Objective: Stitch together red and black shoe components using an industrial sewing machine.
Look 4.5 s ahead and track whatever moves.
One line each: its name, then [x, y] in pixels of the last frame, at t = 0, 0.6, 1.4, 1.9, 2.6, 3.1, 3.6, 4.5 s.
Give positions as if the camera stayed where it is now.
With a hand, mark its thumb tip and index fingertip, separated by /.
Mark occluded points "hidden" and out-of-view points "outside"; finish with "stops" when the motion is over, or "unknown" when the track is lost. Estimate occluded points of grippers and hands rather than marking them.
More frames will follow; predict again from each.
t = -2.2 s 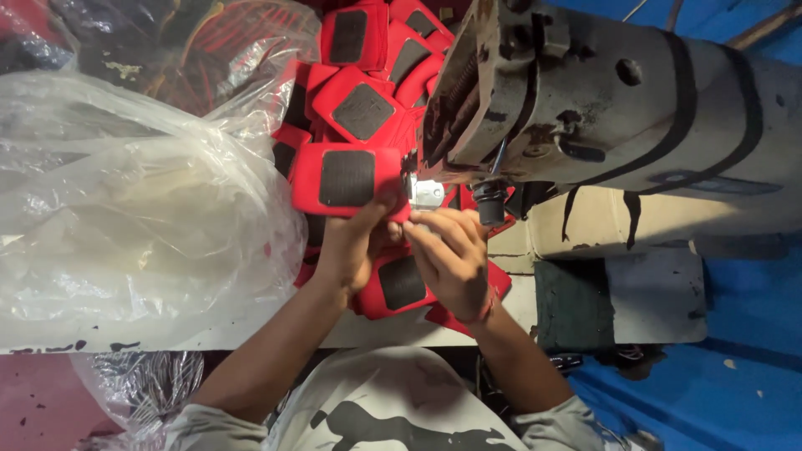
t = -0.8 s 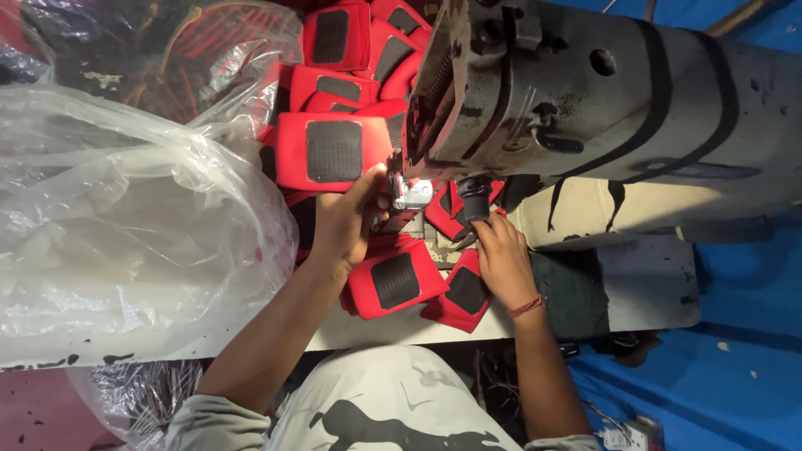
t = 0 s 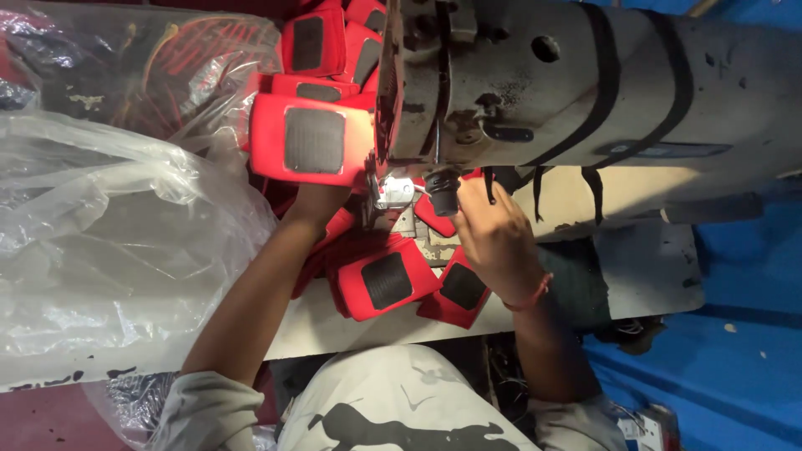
red shoe piece with black patch: [313, 140] [313, 140] [313, 140] [313, 140] [313, 140] [321, 178] [373, 273] [352, 260]
red shoe piece with black patch: [361, 103] [360, 98] [365, 86] [363, 85] [346, 127] stops
red thread snips: [461, 188] hidden hidden hidden [463, 237] [473, 251] stops
left hand: [365, 155]/[361, 130] [363, 147]/[363, 121] [378, 148]/[381, 117] [381, 167]/[383, 126] [292, 155]/[304, 137] [234, 187]/[277, 181] [335, 306]/[323, 265] [330, 226]/[337, 210]
right hand: [456, 210]/[460, 185] [416, 191]/[415, 187] [438, 191]/[452, 202] [453, 193]/[455, 202] [468, 250]/[473, 230] [426, 264]/[423, 250] [402, 294]/[408, 243] [387, 290]/[390, 239]

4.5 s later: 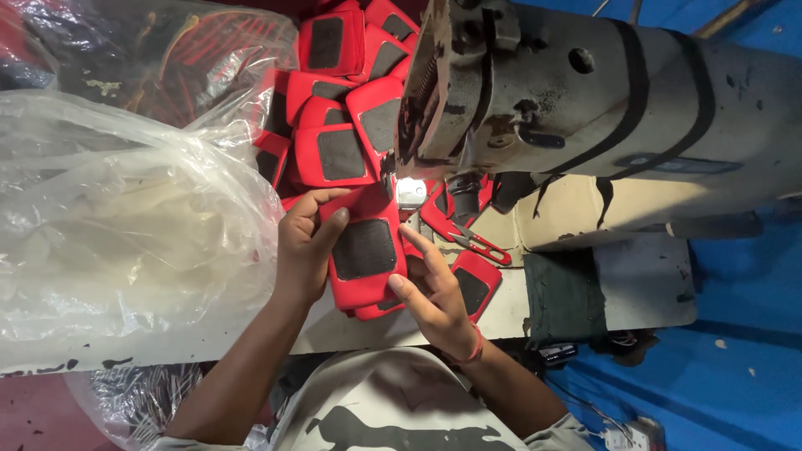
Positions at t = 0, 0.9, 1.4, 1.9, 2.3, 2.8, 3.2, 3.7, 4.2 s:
red shoe piece with black patch: [363, 248] [437, 240] [439, 236] [438, 209] [428, 193] [419, 180] [417, 181] [360, 154] [355, 160]
left hand: [344, 212]/[351, 196] [389, 223]/[387, 201] [387, 229]/[386, 215] [383, 211]/[381, 208] [378, 181]/[380, 169] [386, 155]/[379, 167] [385, 154]/[382, 165] [361, 194]/[368, 184] [359, 203]/[369, 205]
right hand: [397, 281]/[402, 230] [470, 252]/[484, 213] [472, 243]/[483, 203] [475, 212]/[487, 171] [476, 190]/[477, 185] [464, 187]/[481, 178] [462, 183]/[480, 160] [423, 248]/[433, 219] [405, 268]/[406, 251]

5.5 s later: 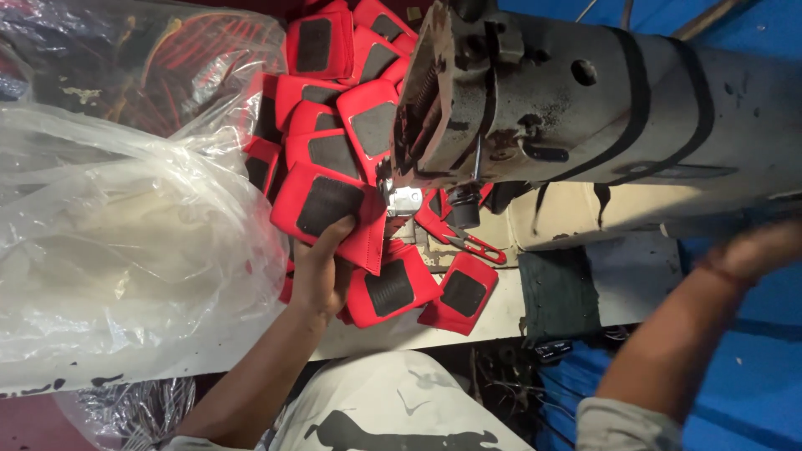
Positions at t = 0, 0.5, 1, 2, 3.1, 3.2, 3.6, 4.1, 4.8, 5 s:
red shoe piece with black patch: [330, 208] [332, 216] [331, 216] [328, 163] [324, 167] [323, 168] [399, 262] [431, 250] [433, 220] [431, 209]
left hand: [351, 222]/[350, 190] [360, 227]/[340, 197] [358, 228]/[342, 195] [356, 174]/[355, 158] [304, 182]/[305, 164] [286, 175]/[289, 157] [344, 324]/[356, 285] [385, 242]/[377, 228] [376, 231]/[376, 224] [374, 218]/[369, 213]

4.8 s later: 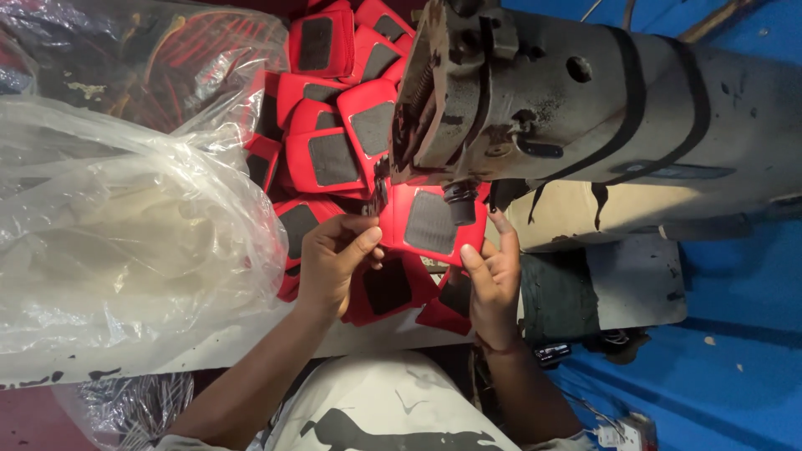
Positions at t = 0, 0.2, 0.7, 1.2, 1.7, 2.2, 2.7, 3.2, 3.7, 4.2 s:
red shoe piece with black patch: [431, 222] [429, 211] [422, 195] [357, 160] [353, 162] [350, 168] [335, 224] [331, 222] [331, 211] [327, 177]
left hand: [374, 233]/[374, 226] [373, 221]/[367, 215] [366, 188]/[357, 177] [359, 202]/[365, 190] [354, 201]/[362, 198] [317, 174]/[342, 165] [347, 245]/[328, 211] [342, 243]/[325, 208] [345, 229]/[335, 208] [343, 194]/[328, 167]
right hand: [467, 250]/[489, 207] [466, 237]/[489, 193] [468, 201]/[476, 178] [446, 239]/[460, 208] [397, 274]/[398, 250] [398, 279]/[399, 258] [392, 277]/[399, 233] [387, 275]/[394, 234] [609, 248]/[645, 236] [627, 232]/[657, 221]

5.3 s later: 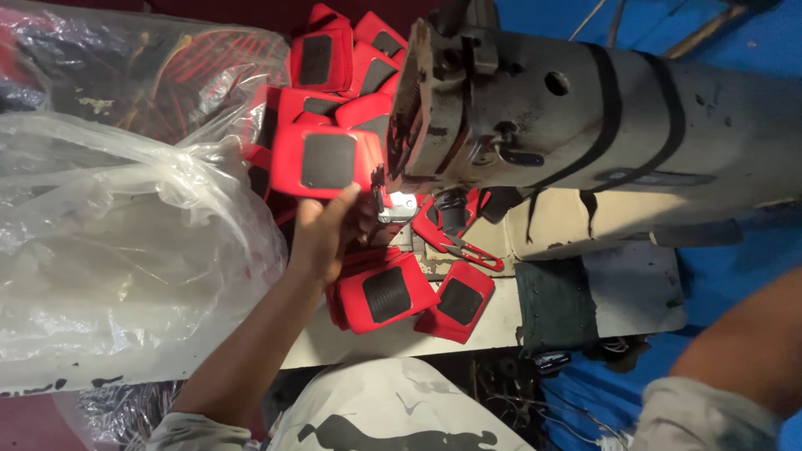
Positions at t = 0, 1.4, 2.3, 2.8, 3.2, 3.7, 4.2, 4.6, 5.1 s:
red shoe piece with black patch: [327, 160] [366, 127] [366, 127] [366, 127] [366, 127] [366, 127] [370, 110] [370, 96] [370, 105]
red shoe piece with black patch: [386, 294] [356, 263] [324, 179] [325, 179] [321, 170] [317, 158] [317, 157] [317, 157] [321, 169]
red thread snips: [472, 254] [472, 254] [457, 253] [459, 251] [468, 242] [436, 218] [449, 226] [459, 232] [469, 238]
left hand: [354, 188]/[362, 196] [419, 347]/[418, 320] [361, 217]/[368, 213] [363, 210]/[369, 212] [361, 194]/[367, 199] [361, 202]/[353, 202] [350, 157]/[347, 137] [362, 129]/[371, 136] [238, 157]/[291, 150]
right hand: [738, 246]/[778, 219] [415, 310]/[409, 296] [455, 258]/[464, 240] [457, 259]/[462, 244] [468, 245]/[467, 235] [449, 230]/[458, 214] [435, 190]/[453, 190] [419, 201]/[429, 209] [461, 253]/[468, 230]

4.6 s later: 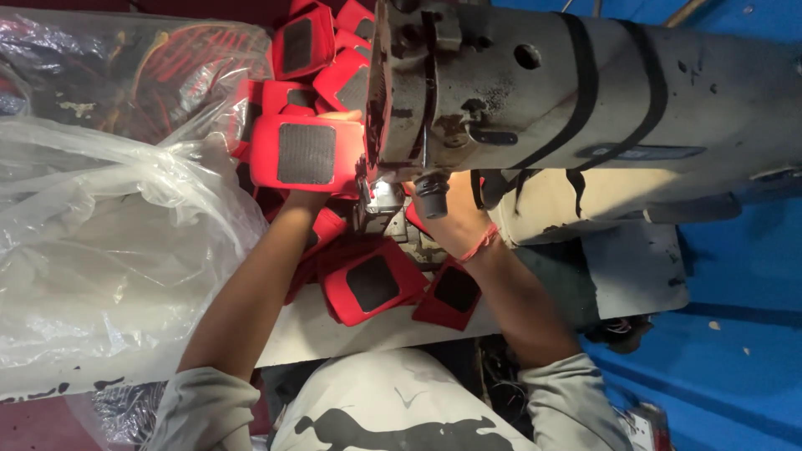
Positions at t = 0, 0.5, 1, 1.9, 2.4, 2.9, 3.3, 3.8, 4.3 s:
red shoe piece with black patch: [306, 154] [309, 165] [305, 167] [364, 270] [352, 266] [355, 262] [411, 252] [421, 240] [422, 235]
red thread snips: [451, 219] [463, 224] [467, 236] [467, 236] [467, 236] [467, 236] [467, 236] [467, 236] hidden
left hand: [350, 121]/[359, 128] [224, 158]/[278, 147] [276, 176]/[275, 164] [334, 276]/[305, 238] [330, 236]/[326, 210] [318, 202]/[334, 193] [362, 230]/[367, 212] [373, 233]/[373, 212] [368, 227]/[366, 207]
right hand: [411, 190]/[422, 198] [458, 240]/[463, 217] [404, 263]/[402, 244] [395, 288]/[396, 245] [379, 296]/[384, 245] [386, 288]/[390, 239] [765, 251]/outside [756, 239]/outside [454, 252]/[472, 210]

